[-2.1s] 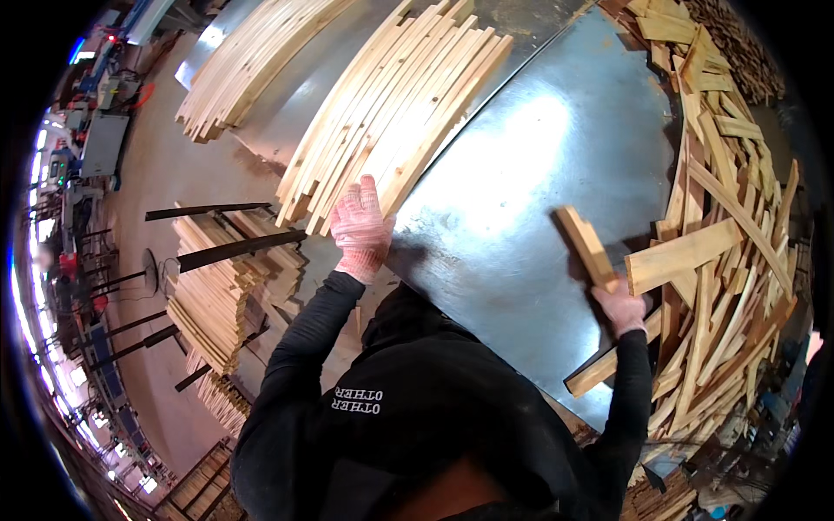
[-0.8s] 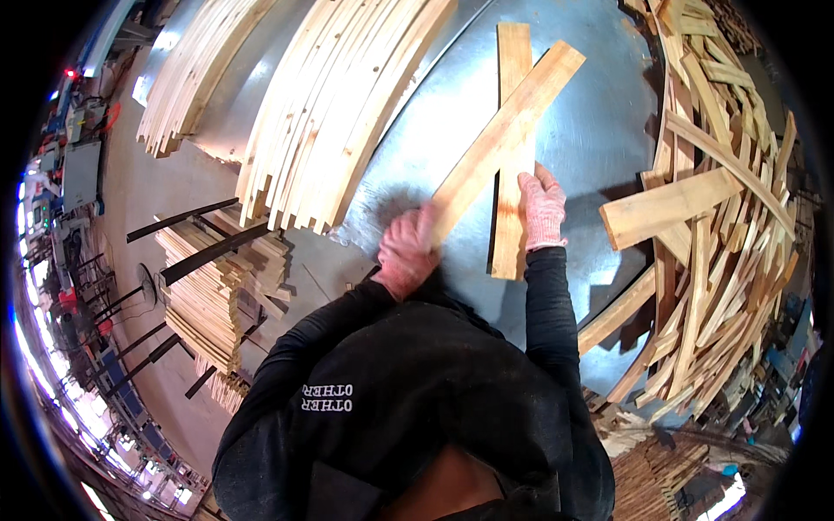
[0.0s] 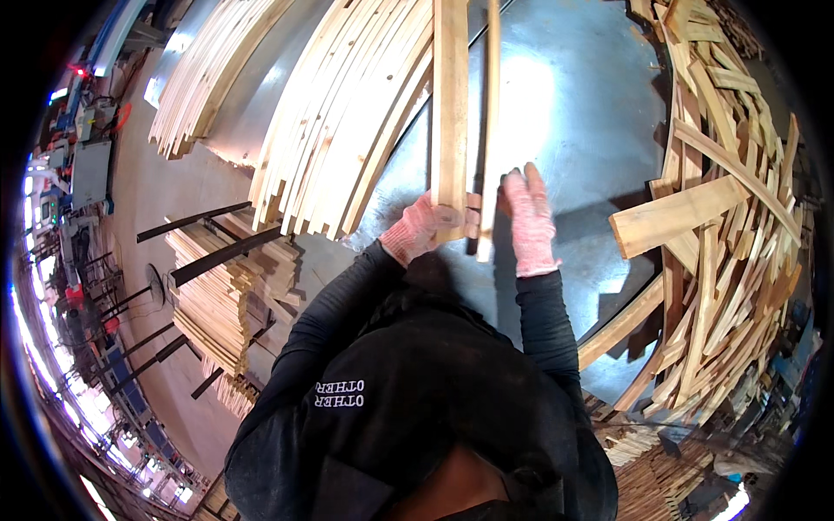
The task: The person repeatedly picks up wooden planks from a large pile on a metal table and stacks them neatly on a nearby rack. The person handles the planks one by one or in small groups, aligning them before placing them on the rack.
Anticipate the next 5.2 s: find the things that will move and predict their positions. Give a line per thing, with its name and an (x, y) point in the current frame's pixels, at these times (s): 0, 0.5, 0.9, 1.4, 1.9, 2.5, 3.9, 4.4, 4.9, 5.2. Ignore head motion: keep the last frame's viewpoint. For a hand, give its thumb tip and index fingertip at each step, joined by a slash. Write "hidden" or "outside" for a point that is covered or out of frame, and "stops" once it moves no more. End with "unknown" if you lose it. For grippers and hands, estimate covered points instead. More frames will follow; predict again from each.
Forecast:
wide pale wooden plank: (450, 117) (409, 70) outside outside stops
pale wooden plank: (490, 130) (456, 121) (411, 111) hidden hidden hidden hidden hidden hidden hidden
bundle of pale wooden slats: (341, 111) (341, 111) (341, 111) (341, 111) (348, 76) outside (260, 99) (254, 114) (262, 112) (262, 112)
long tan wooden plank: hidden hidden hidden hidden hidden hidden hidden (260, 114) (208, 138) (194, 139)
left hand: (460, 217)/(474, 199) (393, 203)/(396, 183) (358, 54)/(347, 58) outside (335, 43)/(331, 35) outside (220, 132)/(201, 134) (205, 223)/(229, 214) (179, 244)/(188, 230) (131, 229)/(147, 195)
right hand: (513, 179)/(522, 168) (436, 191)/(450, 185) (411, 180)/(422, 164) (449, 123)/(465, 106) (412, 61)/(457, 53) outside (290, 156)/(333, 134) (288, 21)/outside (242, 23)/outside (320, 39)/(287, 34)

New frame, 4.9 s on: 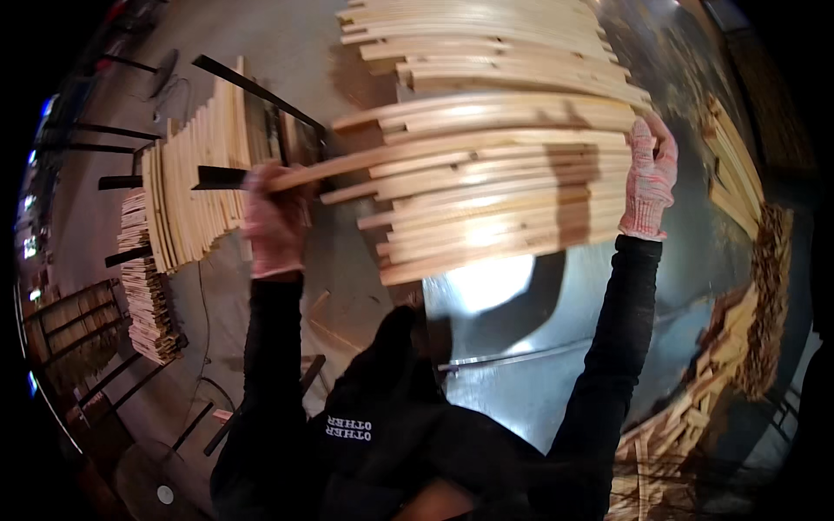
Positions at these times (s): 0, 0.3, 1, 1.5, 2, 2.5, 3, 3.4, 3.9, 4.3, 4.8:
long tan wooden plank: (450, 146) (478, 179) (674, 152) (676, 146) (585, 345) (563, 299) (311, 232) (295, 223) (291, 232) (313, 219) (364, 177)
yellowish wooden plank: hidden hidden (504, 197) (495, 199) (569, 317) (559, 276) (308, 232) (319, 227) (317, 231) (329, 219) (375, 158)
brown-streaked wooden plank: hidden hidden hidden hidden hidden hidden hidden hidden (525, 252) (521, 295) (521, 304)
tan wooden plank: hidden hidden hidden hidden hidden hidden hidden hidden (510, 250) (532, 312) (666, 286)
left hand: (252, 170)/(277, 163) (235, 152)/(304, 104) (386, 241)/(373, 202) (347, 228)/(345, 199) (469, 327)/(476, 320) (481, 358)/(475, 334) (324, 345)/(332, 302) (316, 300)/(328, 266) (334, 330)/(344, 298) (337, 332)/(340, 301) (347, 325)/(328, 286)
right hand: (623, 124)/(646, 108) (623, 258)/(626, 219) (656, 185)/(651, 187) (661, 182)/(652, 176) (562, 330)/(581, 333) (545, 324)/(519, 322) (459, 244)/(508, 245) (409, 288)/(423, 257) (407, 272)/(413, 268) (452, 358)/(428, 312) (592, 314)/(643, 246)

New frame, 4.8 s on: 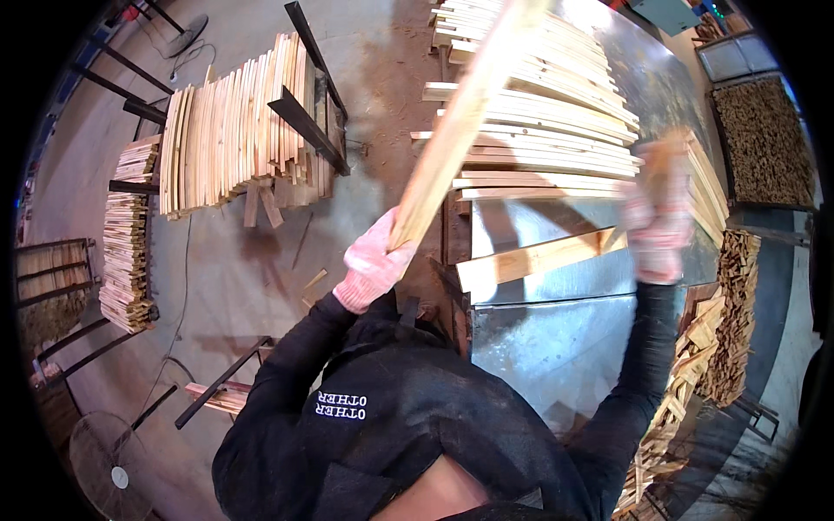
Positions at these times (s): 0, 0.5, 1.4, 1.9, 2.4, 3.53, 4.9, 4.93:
long tan wooden plank: (463, 120) (563, 285) (279, 89) (269, 94) (277, 108) hidden hidden hidden
yellowish wooden plank: (456, 117) (557, 274) (267, 85) (262, 92) (273, 98) hidden hidden hidden
brown-streaked wooden plank: (541, 258) (541, 258) (551, 201) (581, 215) (581, 215) hidden hidden hidden
tan wooden plank: (665, 169) (565, 297) (287, 92) (274, 93) (282, 109) hidden hidden hidden
speckled wooden plank: hidden hidden hidden hidden hidden (602, 428) (540, 360) (542, 367)
left hand: (413, 245)/(402, 207) (484, 315)/(489, 283) (276, 198)/(233, 163) (276, 140)/(250, 138) (275, 145)/(270, 138) (600, 400)/(588, 401) (500, 364)/(497, 378) (503, 376)/(499, 384)
right hand: (631, 191)/(650, 153) (623, 270)/(619, 269) (538, 185)/(545, 201) (586, 200)/(585, 212) (588, 195)/(592, 204) (587, 423)/(587, 422) (569, 426)/(609, 413) (571, 418)/(611, 406)

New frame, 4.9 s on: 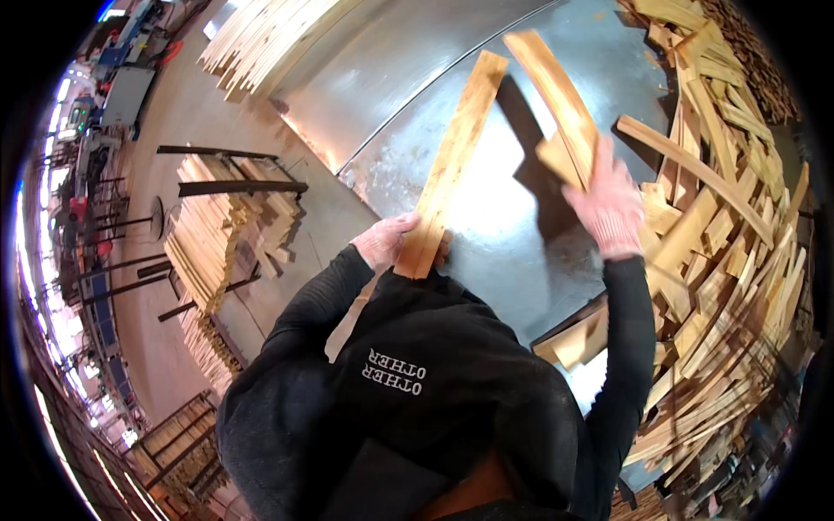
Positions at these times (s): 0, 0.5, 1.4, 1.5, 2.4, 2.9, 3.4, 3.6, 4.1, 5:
speckled wooden plank: (452, 162) (464, 119) (465, 106) (465, 106) (465, 106) (465, 106) (465, 106) (469, 100) (477, 96) outside
long orange-tan wooden plank: (556, 104) (523, 124) (480, 127) (480, 127) (515, 121) (422, 99) (443, 85) (440, 73) (427, 80) outside
smooth light wooden plank: hidden (608, 261) (618, 245) (590, 181) (435, 107) (368, 63) (325, 73) stops
wooden plank with dark knot: (560, 162) (575, 194) (580, 230) (580, 230) (580, 230) (580, 230) (580, 230) (580, 230) (580, 230) (569, 226)
left hand: (418, 203)/(446, 218) (459, 168)/(464, 166) (485, 243)/(493, 219) (496, 259)/(504, 235) (420, 177)/(398, 159) (338, 101)/(320, 97) (386, 143)/(412, 145) (408, 157)/(420, 162) (391, 173)/(391, 176) (430, 27)/(417, 27)
right hand: (577, 193)/(612, 137) (548, 229)/(592, 198) (560, 239)/(600, 249) (548, 213)/(588, 212) (533, 228)/(549, 218) (468, 164)/(516, 128) (440, 157)/(446, 141) (432, 171)/(478, 149) (479, 164)/(469, 145) (536, 199)/(549, 195)

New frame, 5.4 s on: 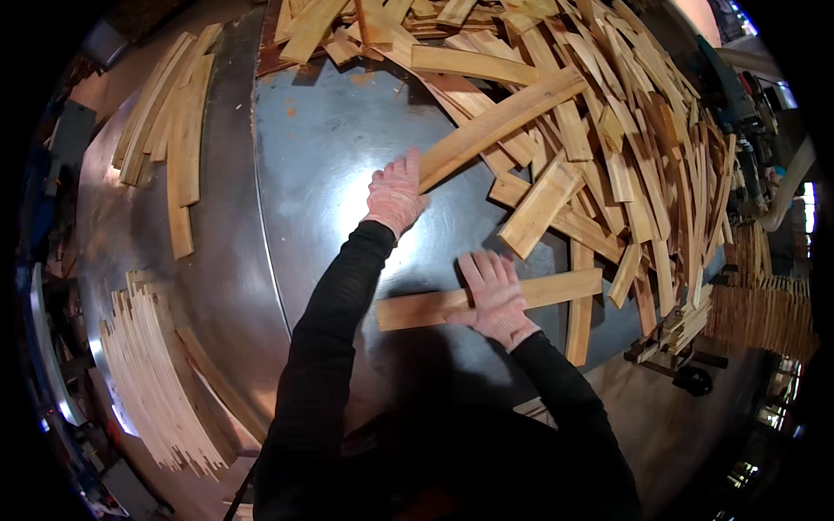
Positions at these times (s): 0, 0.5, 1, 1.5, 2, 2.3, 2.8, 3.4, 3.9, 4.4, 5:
smooth light wooden plank: (219, 384) (219, 384) (225, 401) (244, 372) (321, 281) (332, 288) (354, 277) (299, 326) (278, 344) (283, 355) outside
wooden plank with dark knot: (489, 300) (447, 292) (453, 313) (453, 313) (453, 313) (453, 313) (453, 313) (453, 313) (453, 313) (394, 298) (401, 302)
long brownish wooden plank: (498, 126) (319, 303) (234, 412) (252, 371) (338, 289) (346, 290) (356, 289) (308, 333) (281, 369) (281, 404) outside
light knotted wooden plank: hidden hidden (491, 136) (443, 92) (345, 278) (350, 284) (344, 294) (316, 328) (289, 368) (285, 413) outside
golden wooden plank: (476, 65) (476, 65) (476, 65) (476, 65) (476, 65) (477, 67) (321, 303) (325, 311) (302, 341) (297, 368) outside
long tan wooden plank: hidden hidden hidden hidden hidden hidden (465, 101) (405, 281) (345, 397) (293, 427) outside
left hand: (413, 187)/(404, 146) (350, 382)/(344, 367) (297, 448)/(263, 442) (315, 435)/(290, 428) (387, 356)/(374, 347) (403, 365)/(397, 354) (399, 369)/(397, 354) (360, 415)/(315, 408) (324, 431)/(284, 418) (323, 425)/(286, 415) outside
right hand: (458, 308)/(472, 249) (471, 314)/(476, 270) (443, 292)/(448, 252) (461, 139)/(490, 110) (384, 296)/(373, 272) (452, 63)/(451, 34) (391, 239)/(375, 225) (459, 308)/(435, 297) (349, 295)/(349, 296) (401, 296)/(403, 260) (414, 315)/(429, 278)

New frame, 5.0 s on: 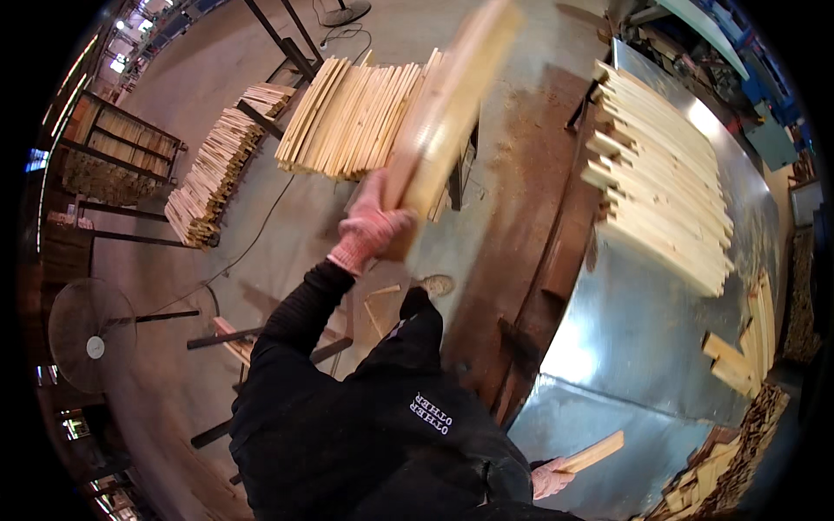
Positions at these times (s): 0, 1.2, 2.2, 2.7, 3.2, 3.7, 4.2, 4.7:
wooden plank with dark knot: (580, 461) (536, 458) (560, 479) stops
reddish wooden plank: hidden hidden outside outside outside (559, 503) (564, 497) (561, 505)
long pinkish wooden plank: hidden hidden outside outside outside (555, 487) (552, 454) (544, 468)
left hand: (411, 213)/(390, 174) (497, 453)/(496, 460) outside/(541, 518) outside outside (522, 503)/(519, 487) (519, 466)/(523, 455) (496, 490)/(505, 473)
right hand: (564, 459)/(574, 477) (526, 495)/(536, 495) outside outside outside outside (509, 508)/(545, 517) (523, 520)/(538, 505)

